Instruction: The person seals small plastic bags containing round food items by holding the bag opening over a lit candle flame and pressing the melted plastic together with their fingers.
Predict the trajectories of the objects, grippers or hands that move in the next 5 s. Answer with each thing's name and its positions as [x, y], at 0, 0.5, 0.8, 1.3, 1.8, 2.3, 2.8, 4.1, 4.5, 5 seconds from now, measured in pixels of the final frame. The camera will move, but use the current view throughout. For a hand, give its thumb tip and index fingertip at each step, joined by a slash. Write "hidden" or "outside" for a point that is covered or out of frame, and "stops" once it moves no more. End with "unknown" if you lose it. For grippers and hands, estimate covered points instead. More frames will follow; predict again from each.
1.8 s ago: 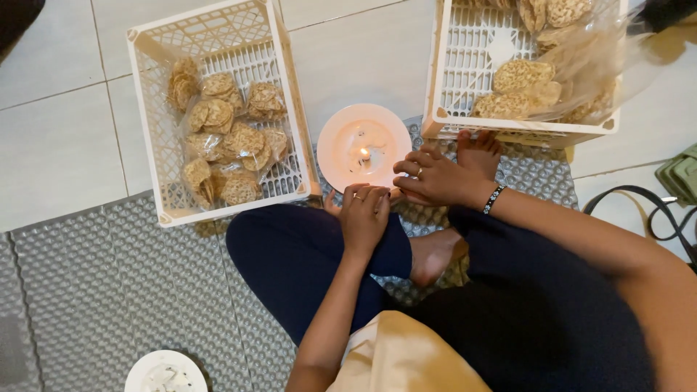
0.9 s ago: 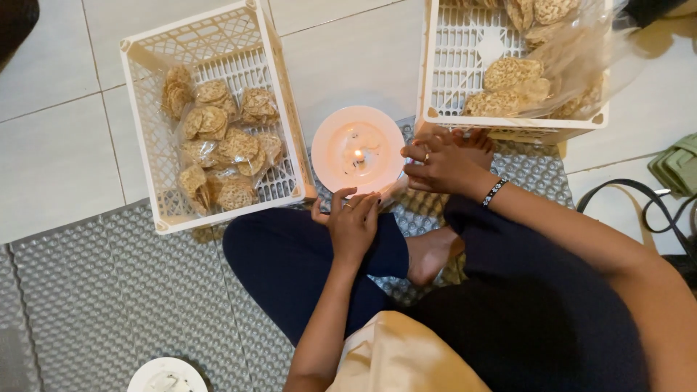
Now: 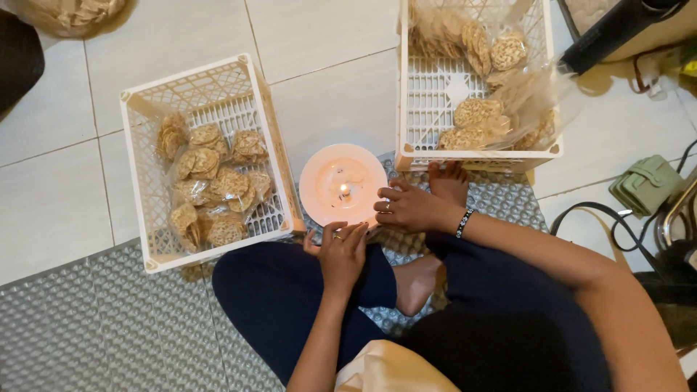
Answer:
small clear plastic bag of round crackers: [372, 233] [371, 228] [370, 229] [372, 225] [374, 221] [374, 222] [374, 226] [378, 220] stops
left hand: [364, 232]/[369, 228] [357, 233]/[357, 235] [352, 233]/[349, 239] [353, 235]/[350, 234] [351, 234]/[349, 232] [350, 233]/[347, 232] [365, 237]/[357, 224] [370, 226]/[361, 211] [372, 220]/[372, 218] [367, 222]/[368, 224]
right hand: [377, 222]/[379, 215] [386, 213]/[389, 208] [385, 210]/[387, 206] [394, 205]/[391, 204] [394, 200]/[389, 195] [400, 204]/[393, 192] [390, 216]/[392, 215] [396, 206]/[398, 206] [396, 210]/[398, 210] [389, 217]/[383, 206]

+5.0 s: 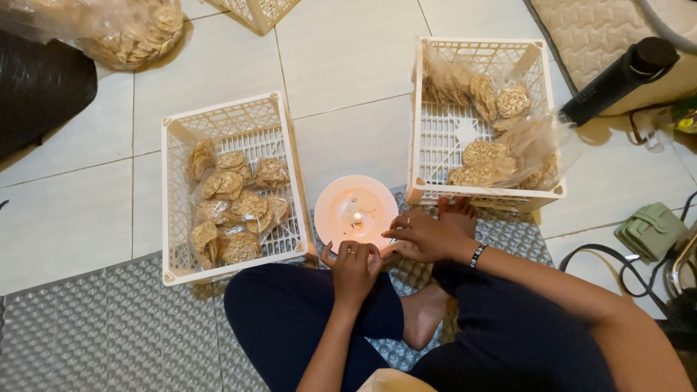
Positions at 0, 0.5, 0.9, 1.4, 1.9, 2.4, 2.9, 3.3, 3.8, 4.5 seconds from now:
left hand: [374, 253]/[375, 255] [372, 247]/[368, 245] [367, 251]/[365, 248] [357, 249]/[360, 247] [368, 253]/[364, 249] [370, 257]/[364, 248] [376, 248]/[377, 247] [377, 253]/[377, 251] [367, 256]/[368, 254] [364, 254]/[365, 252]
right hand: [395, 249]/[389, 238] [396, 237]/[398, 236] [401, 230]/[394, 218] [402, 230]/[397, 232] [394, 242]/[392, 234] [389, 236]/[392, 234] [382, 244]/[384, 240] [380, 240]/[385, 239] [398, 218]/[397, 214] [387, 237]/[390, 239]

